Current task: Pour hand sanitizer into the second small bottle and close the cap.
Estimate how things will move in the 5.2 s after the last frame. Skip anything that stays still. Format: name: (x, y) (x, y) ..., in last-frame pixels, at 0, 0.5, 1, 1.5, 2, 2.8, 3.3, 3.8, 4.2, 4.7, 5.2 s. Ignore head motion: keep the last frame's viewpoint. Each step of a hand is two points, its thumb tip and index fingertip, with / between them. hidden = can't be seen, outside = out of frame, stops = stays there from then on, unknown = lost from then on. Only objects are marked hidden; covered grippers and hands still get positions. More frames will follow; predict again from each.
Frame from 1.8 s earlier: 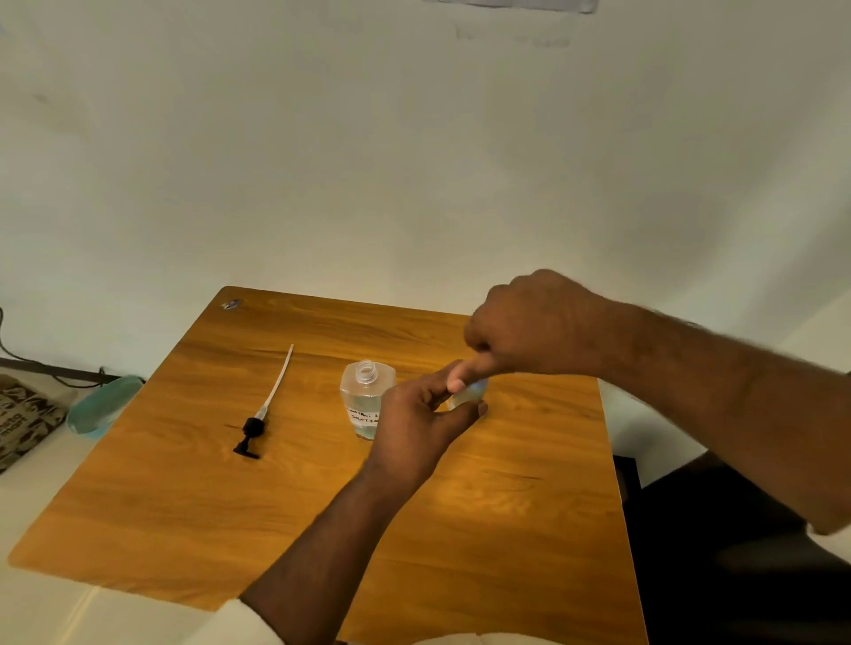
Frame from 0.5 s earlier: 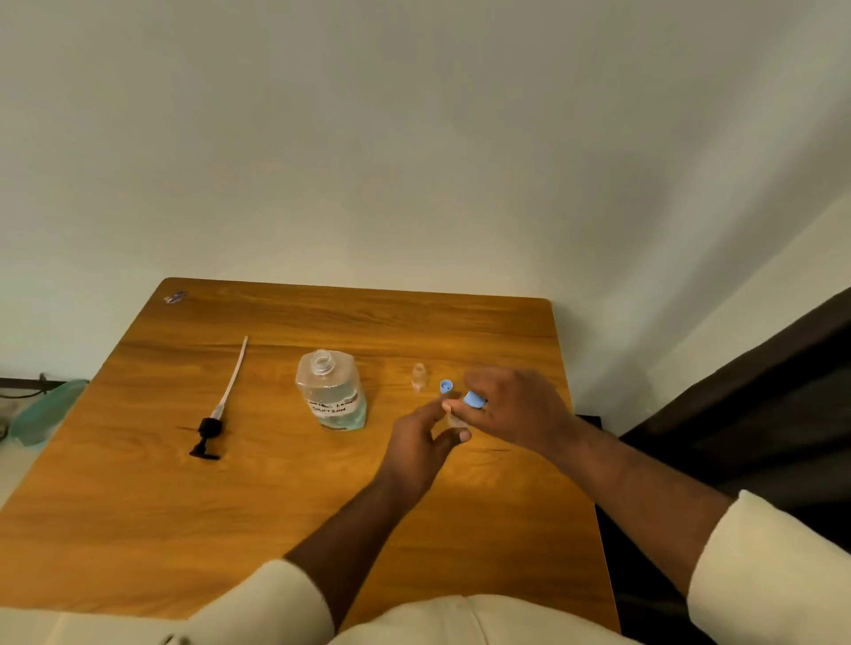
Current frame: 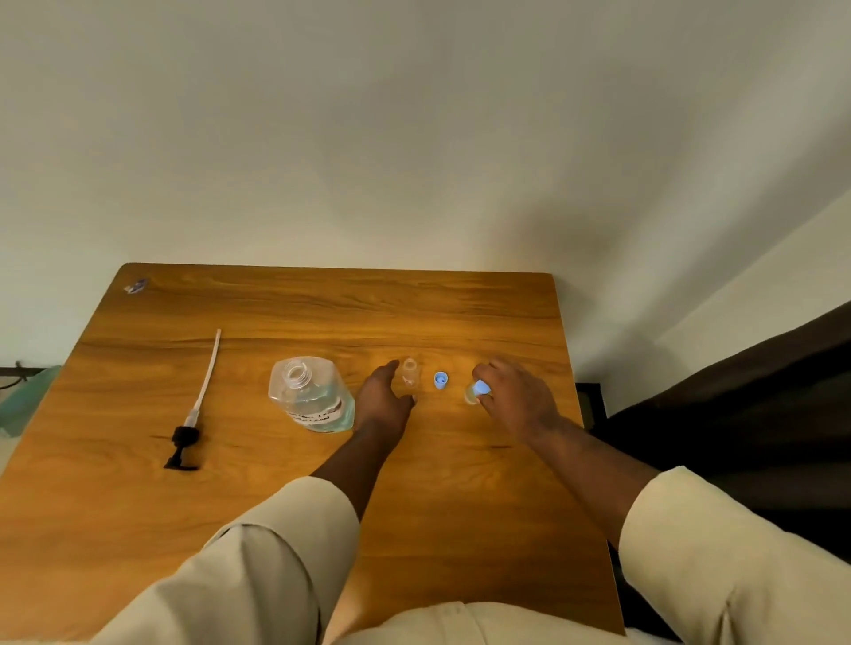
small clear bottle: (410, 372) (409, 370) (294, 399) (122, 430) (60, 428) outside outside (18, 412) outside stops
large clear sanitizer bottle: (312, 394) (312, 394) (312, 394) (311, 395) (216, 332) (173, 243) (170, 232) (169, 234) (169, 232) (153, 235) (141, 237)
left hand: (414, 397)/(392, 359) (414, 370)/(403, 353) (315, 401)/(304, 377) (138, 429)/(133, 383) (81, 434)/(93, 390) (2, 424)/(40, 344) (18, 419)/(31, 350) (32, 416)/(59, 346) (18, 416)/(43, 346) (6, 422)/(52, 347) (7, 421)/(53, 344)
right hand: (480, 392)/(474, 378) (471, 395)/(473, 357) (373, 406)/(373, 358) (261, 418)/(294, 358) (162, 389)/(116, 303) (141, 326)/(13, 256) (144, 313)/(14, 245) (149, 314)/(22, 248) (153, 313)/(36, 242) (142, 312)/(29, 244) (142, 313)/(28, 247)

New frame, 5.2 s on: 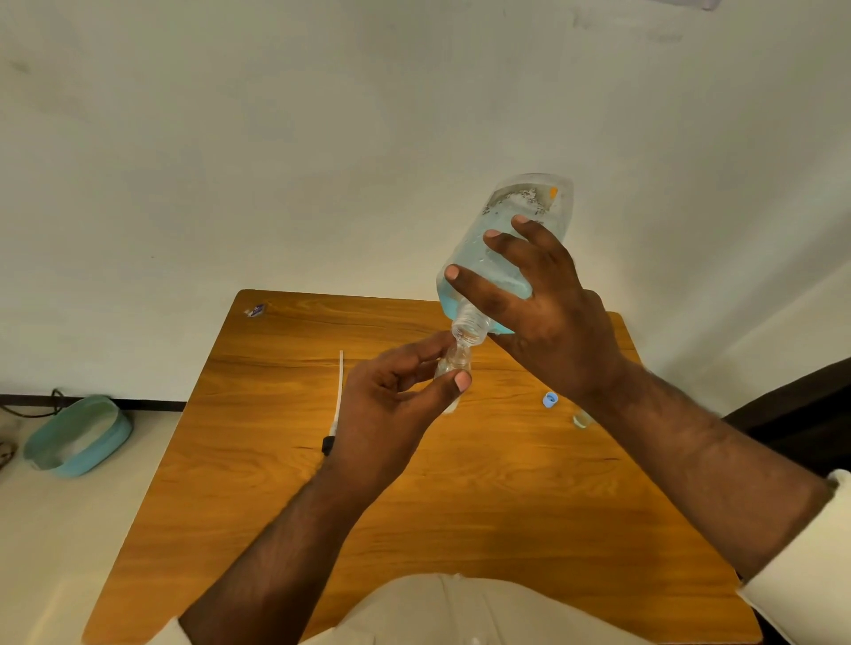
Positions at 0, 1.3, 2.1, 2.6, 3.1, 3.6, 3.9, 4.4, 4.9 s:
small clear bottle: (453, 367) (464, 370) (508, 375) (513, 381) (513, 381) (517, 381) (517, 388) (513, 388) (511, 394)
small blue cap: (549, 399) (549, 399) (549, 399) (549, 399) (540, 385) (527, 366) (535, 366) (528, 366) (529, 379)
large clear sanitizer bottle: (504, 253) (494, 309) (494, 427) stops
left hand: (463, 373)/(455, 325) (476, 378)/(471, 333) (518, 381)/(509, 359) (522, 384)/(515, 361) (525, 386)/(516, 364) (531, 381)/(522, 361) (531, 390)/(518, 365) (527, 391)/(518, 364) (524, 398)/(518, 365)
right hand: (483, 308)/(460, 254) (474, 338)/(483, 265) (470, 447)/(478, 399) (487, 453)/(479, 385) (555, 408)/(534, 385) (526, 379)/(512, 358) (540, 379)/(523, 353) (519, 376)/(524, 358) (522, 356)/(545, 356)

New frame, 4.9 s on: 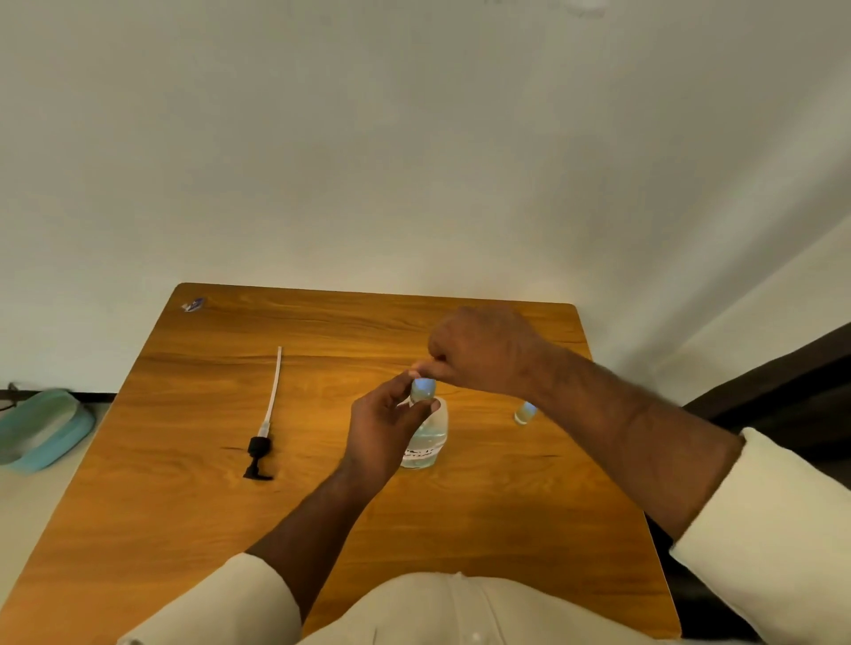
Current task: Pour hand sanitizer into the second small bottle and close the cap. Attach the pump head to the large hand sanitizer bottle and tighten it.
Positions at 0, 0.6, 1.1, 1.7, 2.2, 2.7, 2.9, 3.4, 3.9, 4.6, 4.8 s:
small clear bottle: (420, 398) (416, 388) (504, 392) (546, 422) (552, 420) (542, 420) stops
small blue cap: (423, 386) (418, 370) (524, 382) (559, 405) (557, 413) (552, 414) stops
black pump head with tube: (261, 443) (261, 443) (261, 443) (261, 443) (261, 443) (261, 443) (261, 443) (261, 444) (281, 440) (467, 347) (488, 346)
left hand: (432, 402)/(427, 368) (430, 396)/(431, 369) (507, 422)/(514, 409) (554, 442)/(549, 405) (517, 445)/(498, 410) (521, 430)/(500, 394) (424, 424)/(404, 391) (210, 474)/(205, 438) (202, 503)/(201, 460) (415, 431)/(393, 357) (428, 434)/(408, 374)
right hand: (413, 362)/(442, 361) (411, 380)/(398, 351) (500, 399)/(511, 352) (544, 407)/(560, 406) (551, 413)/(552, 400) (520, 418)/(530, 390) (434, 404)/(441, 376) (264, 443)/(241, 435) (266, 450)/(260, 440) (465, 366)/(442, 357) (498, 362)/(472, 352)

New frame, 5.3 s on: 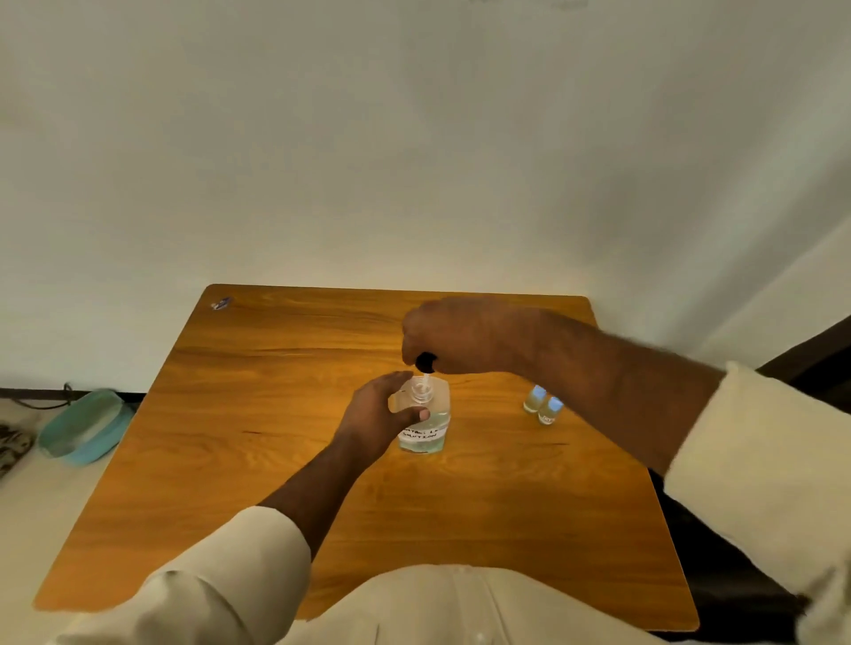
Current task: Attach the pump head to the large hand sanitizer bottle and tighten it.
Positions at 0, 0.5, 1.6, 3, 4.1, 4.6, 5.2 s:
large clear sanitizer bottle: (424, 416) (424, 420) (424, 418) (423, 428) (425, 417) (308, 334) (244, 284)
black pump head with tube: (425, 362) (421, 390) (424, 376) (421, 381) (428, 375) (284, 271) (203, 222)
left hand: (428, 416)/(412, 377) (428, 412)/(415, 375) (426, 411)/(409, 371) (421, 421)/(411, 378) (450, 425)/(404, 368) (284, 356)/(256, 314) (221, 295)/(210, 275)
right hand: (429, 359)/(412, 355) (425, 391)/(398, 383) (404, 396)/(414, 381) (404, 387)/(430, 390) (406, 382)/(431, 387) (260, 290)/(289, 287) (184, 231)/(216, 232)

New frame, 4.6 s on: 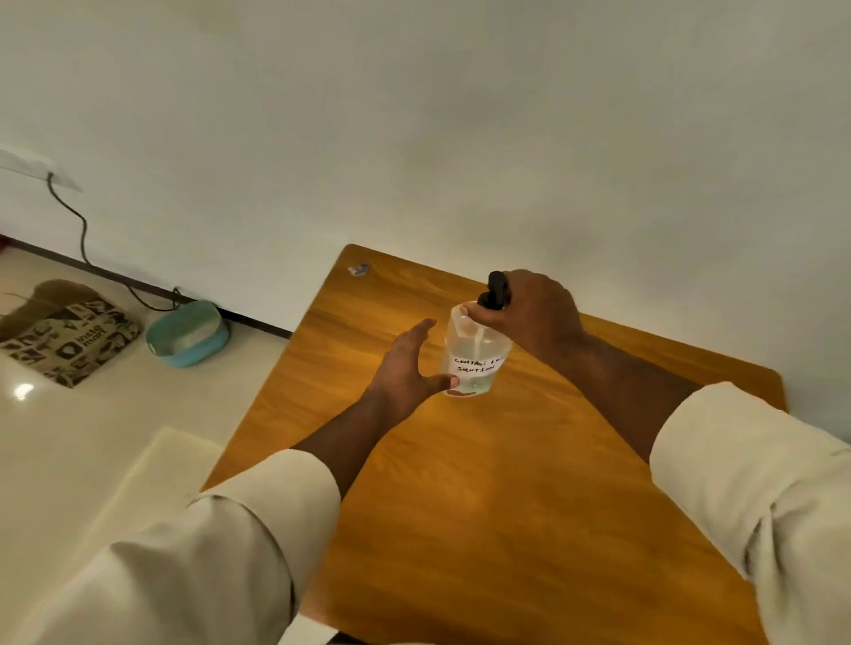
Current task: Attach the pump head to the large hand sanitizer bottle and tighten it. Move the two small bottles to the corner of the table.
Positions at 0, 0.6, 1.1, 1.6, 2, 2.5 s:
small clear bottle: (757, 522) (757, 522) (757, 522) (757, 522) (757, 522) (737, 515)
small blue cap: (758, 516) (758, 516) (758, 516) (758, 516) (758, 516) (731, 511)
large clear sanitizer bottle: (475, 351) (391, 257) (381, 262) stops
black pump head with tube: (495, 291) (382, 188) (378, 202) (378, 202) hidden hidden
left hand: (459, 381)/(430, 318) (377, 272)/(365, 243) (390, 292)/(347, 255) (644, 495)/(645, 431) (694, 523)/(693, 464) (706, 504)/(721, 503)
right hand: (463, 308)/(493, 309) (362, 194)/(391, 201) (407, 273)/(439, 262) (766, 459)/(746, 455) (749, 553)/(750, 512) (717, 520)/(716, 497)

